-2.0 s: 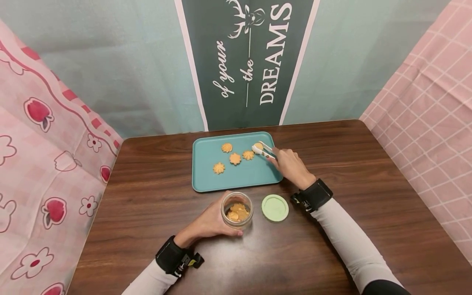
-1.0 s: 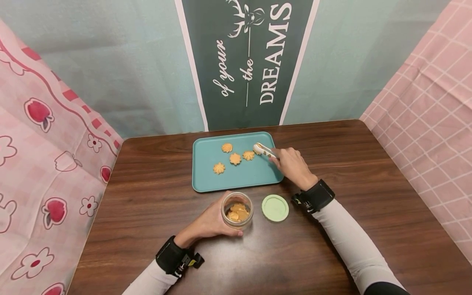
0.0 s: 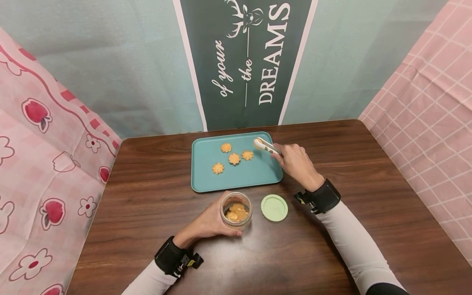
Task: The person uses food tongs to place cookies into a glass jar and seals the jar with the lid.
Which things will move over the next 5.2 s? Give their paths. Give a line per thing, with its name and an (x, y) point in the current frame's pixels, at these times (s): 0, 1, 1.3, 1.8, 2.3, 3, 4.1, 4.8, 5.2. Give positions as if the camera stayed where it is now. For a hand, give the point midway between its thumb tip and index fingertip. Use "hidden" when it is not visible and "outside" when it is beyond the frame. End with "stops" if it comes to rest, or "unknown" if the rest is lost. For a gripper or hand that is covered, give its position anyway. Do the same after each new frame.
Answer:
white food tongs: (268, 147) (264, 147) (263, 148) (263, 153) (260, 161) (258, 174) (253, 199) (256, 187) (256, 177)
flower-shaped cookie: (259, 142) (255, 141) (252, 141) (250, 146) (247, 156) (242, 168) (237, 199) (237, 212) hidden
right hand: (277, 151) (276, 151) (274, 153) (274, 161) (274, 168) (271, 180) (268, 207) (266, 191) (266, 180)

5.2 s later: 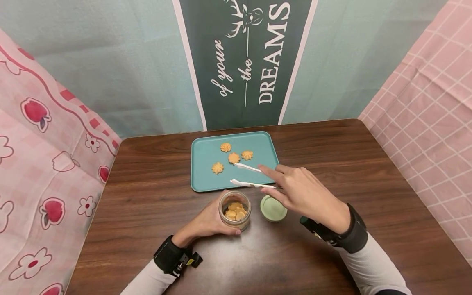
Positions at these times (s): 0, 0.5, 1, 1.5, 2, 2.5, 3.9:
white food tongs: (255, 177) (255, 170) (251, 162) (248, 160) (244, 158) (236, 162) (226, 164)
right hand: (266, 181) (265, 173) (261, 166) (257, 163) (251, 159) (244, 165) (236, 168)

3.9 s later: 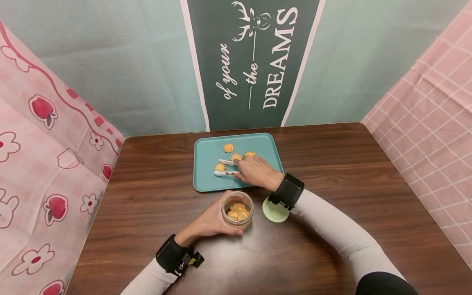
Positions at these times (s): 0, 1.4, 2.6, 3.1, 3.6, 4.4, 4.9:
white food tongs: (229, 168) (235, 167) (246, 170) (252, 181) (257, 202) (260, 190) (265, 168)
flower-shaped cookie: (220, 168) (224, 166) (232, 167) (235, 177) (237, 200) (231, 209) (231, 209)
right hand: (239, 172) (245, 170) (257, 172) (264, 184) (267, 204) (270, 193) (277, 172)

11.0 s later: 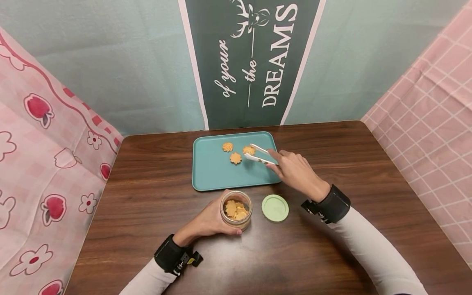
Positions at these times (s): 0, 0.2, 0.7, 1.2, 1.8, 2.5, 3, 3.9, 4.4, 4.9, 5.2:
white food tongs: (262, 156) (263, 156) (262, 159) (261, 160) (263, 164) (264, 171) (263, 182) (258, 203) (258, 203) (262, 190) (262, 180)
flower-shaped cookie: (249, 151) (250, 152) (248, 154) (246, 155) (246, 158) (246, 165) (243, 176) (236, 200) (239, 207) stops
right hand: (273, 159) (274, 160) (273, 163) (272, 164) (275, 168) (276, 176) (274, 184) (267, 205) (268, 205) (270, 192) (273, 184)

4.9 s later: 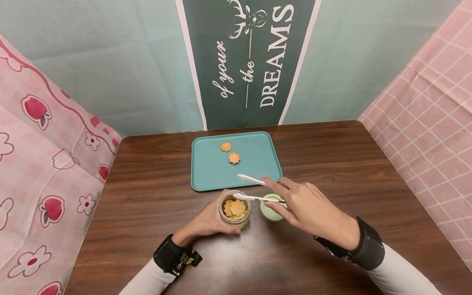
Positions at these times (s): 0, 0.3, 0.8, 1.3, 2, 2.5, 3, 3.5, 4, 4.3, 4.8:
white food tongs: (260, 190) (260, 180) (259, 172) (261, 166) (263, 159) (261, 158) (259, 156) (255, 158) (250, 157) (247, 157) (242, 159)
right hand: (268, 192) (271, 184) (269, 176) (271, 170) (273, 161) (271, 161) (268, 159) (262, 160) (258, 159) (255, 158) (251, 161)

